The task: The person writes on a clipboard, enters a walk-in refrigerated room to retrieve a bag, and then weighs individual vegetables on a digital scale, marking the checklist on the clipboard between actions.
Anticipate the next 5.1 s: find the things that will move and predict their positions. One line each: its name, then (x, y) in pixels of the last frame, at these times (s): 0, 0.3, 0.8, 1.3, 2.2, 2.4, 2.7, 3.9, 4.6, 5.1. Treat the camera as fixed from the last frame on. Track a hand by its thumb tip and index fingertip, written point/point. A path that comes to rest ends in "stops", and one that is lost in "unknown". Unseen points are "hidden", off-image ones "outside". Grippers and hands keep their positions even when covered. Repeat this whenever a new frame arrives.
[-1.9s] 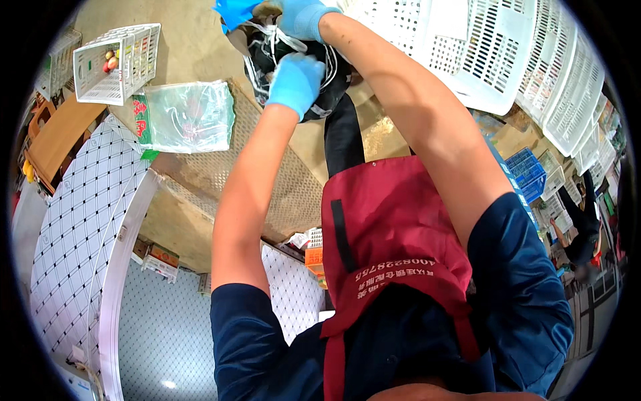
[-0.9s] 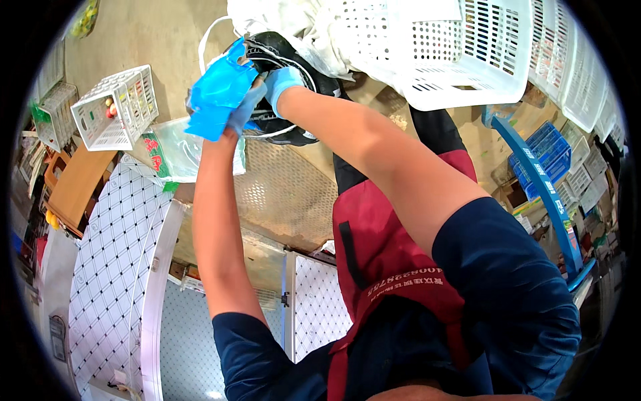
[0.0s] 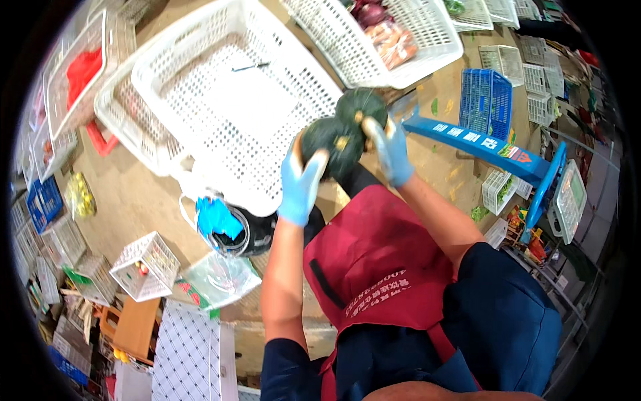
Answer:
black patterned sack: (250, 233) (250, 233) (250, 233) (250, 233) (251, 223) (252, 225) (251, 225) (250, 233) (239, 215) (239, 215)
blue plastic wrapper: (216, 218) (216, 218) (216, 218) (206, 206) (214, 182) (203, 183) (183, 199) stops
dark green squash: (332, 146) (377, 25) hidden hidden hidden hidden hidden hidden hidden hidden
dark green squash: (362, 110) (391, 29) hidden hidden hidden hidden hidden hidden hidden hidden
dark green squash: hidden hidden hidden hidden hidden hidden hidden (373, 41) (395, 68) (395, 68)
dark green squash: hidden hidden hidden hidden hidden hidden hidden hidden (362, 73) (371, 47)
left hand: (321, 151)/(314, 131) (390, 49)/(368, 39) (220, 246)/(216, 244) (214, 225)/(194, 210) (230, 226)/(226, 222) (218, 223)/(219, 222) (212, 220)/(210, 216) (225, 217)/(231, 215) (375, 88)/(356, 60) (373, 62)/(368, 46)
right hand: (365, 123)/(361, 112) (392, 38)/(382, 39) (302, 168)/(297, 160) (250, 227)/(246, 224) (200, 181)/(189, 179) (182, 198)/(181, 199) (236, 218)/(230, 207) (384, 38)/(381, 44) (396, 152)/(391, 148) (410, 151)/(404, 146)

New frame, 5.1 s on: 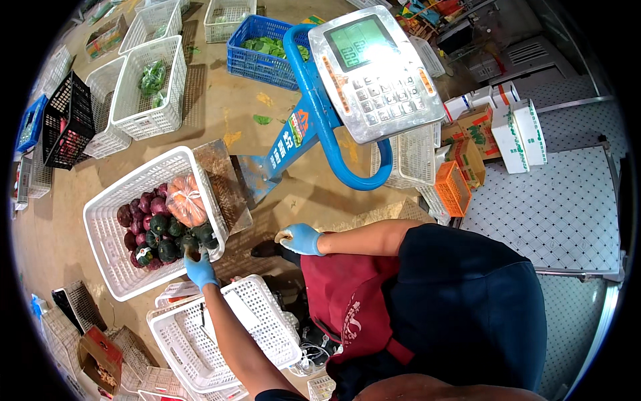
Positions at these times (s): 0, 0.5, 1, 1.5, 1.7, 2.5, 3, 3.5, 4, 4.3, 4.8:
black patterned sack: (306, 336) (306, 336) (306, 336) (306, 336) (306, 336) (310, 331) (306, 319) (306, 315) (396, 334) (427, 342) (441, 343)
left hand: (203, 249)/(189, 245) (269, 359)/(268, 359) (297, 357)/(297, 356) (349, 354)/(352, 350) (361, 340)/(363, 335) (446, 206)/(445, 205) (412, 207)/(406, 203) (422, 187)/(415, 182) (465, 253)/(464, 246) (496, 326)/(496, 323) (491, 283)/(489, 280)
right hand: (282, 241)/(277, 241) (277, 271)/(273, 270) (285, 305)/(281, 304) (296, 331)/(290, 328) (297, 334)/(290, 328) (316, 337)/(299, 336) (307, 322)/(292, 317) (298, 328)/(291, 328) (394, 354)/(393, 354) (429, 352)/(427, 351) (446, 352)/(439, 352)

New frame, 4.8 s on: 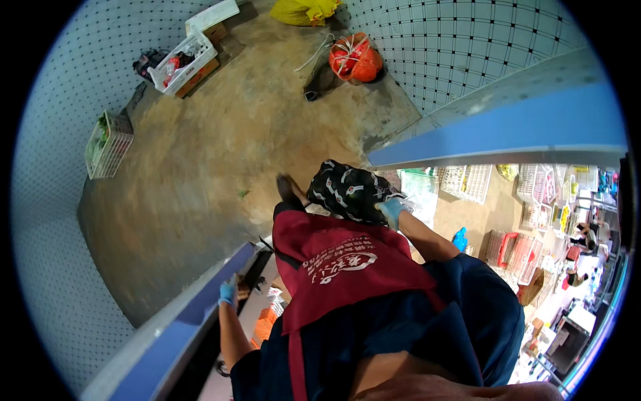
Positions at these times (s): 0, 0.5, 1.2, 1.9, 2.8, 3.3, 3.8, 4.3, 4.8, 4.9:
black patterned sack: (351, 190) (350, 147) (326, 30) (340, 27) hidden hidden hidden hidden (499, 161) (499, 161)
cold room door with metal handle: (185, 336) (185, 336) (185, 336) (185, 336) (185, 336) (185, 336) (164, 303) (210, 305) (216, 290) (195, 286)
left hand: (234, 273)/(240, 279) (223, 266)/(226, 275) (269, 198)/(281, 212) (350, 170)/(362, 180) (406, 179)/(410, 173) (410, 160)/(407, 152) (432, 202)/(429, 198) (436, 278)/(435, 274) (418, 288)/(419, 285) (402, 300)/(404, 297)
right hand: (374, 206)/(379, 210) (370, 154)/(375, 157) (344, 21)/(349, 22) (361, 8)/(361, 1) (279, 75)/(281, 76) (271, 257)/(265, 264) (268, 390)/(263, 383) (271, 390)/(276, 378) (437, 282)/(427, 267) (447, 296)/(437, 283)

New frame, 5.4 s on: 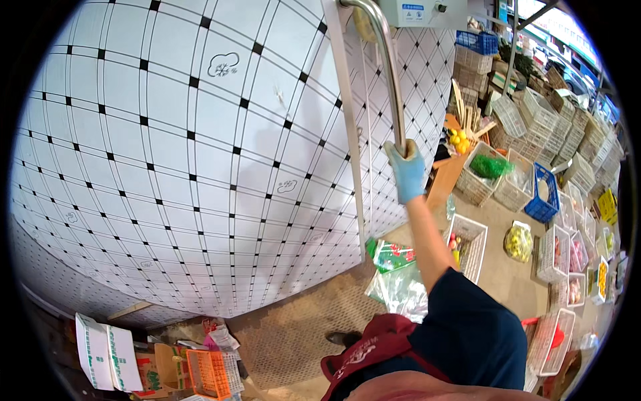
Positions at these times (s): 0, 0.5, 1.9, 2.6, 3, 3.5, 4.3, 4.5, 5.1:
cold room door with metal handle: (210, 150) (194, 148) (191, 156) (324, 231) (347, 235) (353, 217) (396, 360) stops
left hand: (290, 361)/(294, 361) (306, 366)/(309, 366) (326, 340)/(320, 340) (372, 150)/(365, 142) (360, 127)/(365, 144) (372, 165)/(371, 172) (459, 306)/(457, 303) (447, 340)/(446, 337) (472, 389)/(474, 384)
right hand: (374, 148)/(378, 152) (368, 152)/(375, 153) (396, 246)/(394, 237) (447, 373)/(444, 376) (406, 392)/(400, 394) (427, 385)/(421, 385) outside outside outside

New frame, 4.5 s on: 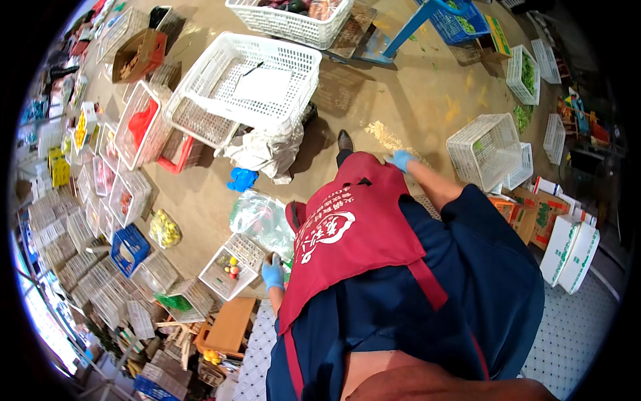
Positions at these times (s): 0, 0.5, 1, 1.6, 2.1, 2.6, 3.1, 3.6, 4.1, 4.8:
clipboard with checklist: (262, 85) (262, 85) (262, 85) (269, 97) (274, 105) (280, 105) (285, 107) (272, 101) (231, 74) (211, 79)
black pen: (252, 68) (252, 68) (252, 68) (248, 83) (251, 88) (265, 87) (280, 86) (268, 73) (263, 14) (251, 15)
left hand: (275, 254)/(275, 253) (256, 179)/(251, 178) (248, 111)/(243, 112) (243, 95)/(234, 96) (248, 100)/(239, 107) (253, 100)/(242, 107) (258, 99)/(246, 109) (252, 98)/(247, 110) (196, 98)/(201, 100) (165, 119)/(175, 111)
right hand: (383, 158)/(390, 159) (389, 73)/(391, 73) (318, 56)/(320, 55) (257, 76)/(257, 77) (256, 80)/(257, 82) (272, 83)/(274, 82) (273, 78)/(276, 78) (262, 70)/(269, 74) (266, 13)/(264, 21) (257, 6)/(240, 5)

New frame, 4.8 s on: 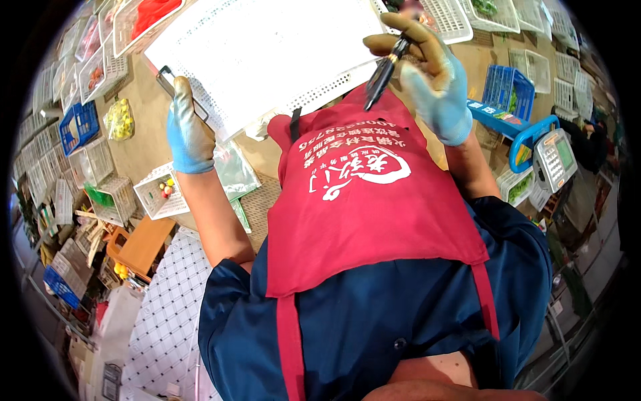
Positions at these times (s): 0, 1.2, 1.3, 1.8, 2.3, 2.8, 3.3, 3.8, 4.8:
clipboard with checklist: (265, 55) (250, 82) (253, 76) (250, 65) (257, 70) (264, 74) (266, 60) (279, 64) (277, 57)
black pen: (389, 65) (405, 328) (408, 310) (455, 151) (418, 47) (416, 34) (421, 20) (430, 7) (421, 3)
left hand: (181, 81)/(198, 64) (167, 121)/(179, 93) (165, 118)/(179, 91) (164, 110)/(181, 84) (167, 116)/(182, 90) (167, 119)/(186, 86) (165, 130)/(183, 95) (164, 139)/(178, 102) (166, 138)/(179, 99)
right hand: (403, 56)/(386, 23) (394, 337)/(381, 329) (386, 330)/(374, 321) (415, 107)/(395, 65) (377, 24)/(371, 1) (377, 15)/(366, 2) (365, 4)/outside outside outside

